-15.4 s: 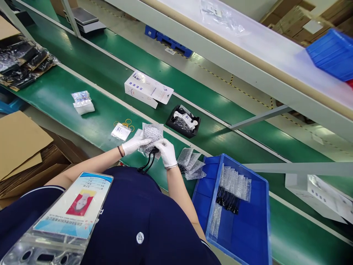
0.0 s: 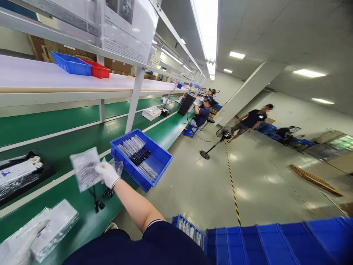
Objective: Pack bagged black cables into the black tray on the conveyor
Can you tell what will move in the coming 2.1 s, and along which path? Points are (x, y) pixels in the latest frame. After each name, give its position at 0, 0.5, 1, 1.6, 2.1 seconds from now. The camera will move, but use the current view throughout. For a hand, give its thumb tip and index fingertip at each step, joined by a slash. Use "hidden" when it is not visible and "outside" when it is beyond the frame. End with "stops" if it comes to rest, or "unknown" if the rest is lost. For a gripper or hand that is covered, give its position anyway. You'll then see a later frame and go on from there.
black cable in bubble bag: (87, 171) outside outside (1, 240) outside
right hand: (93, 169)/(96, 170) outside outside/(13, 253) (9, 246)/(31, 239) outside/(13, 245)

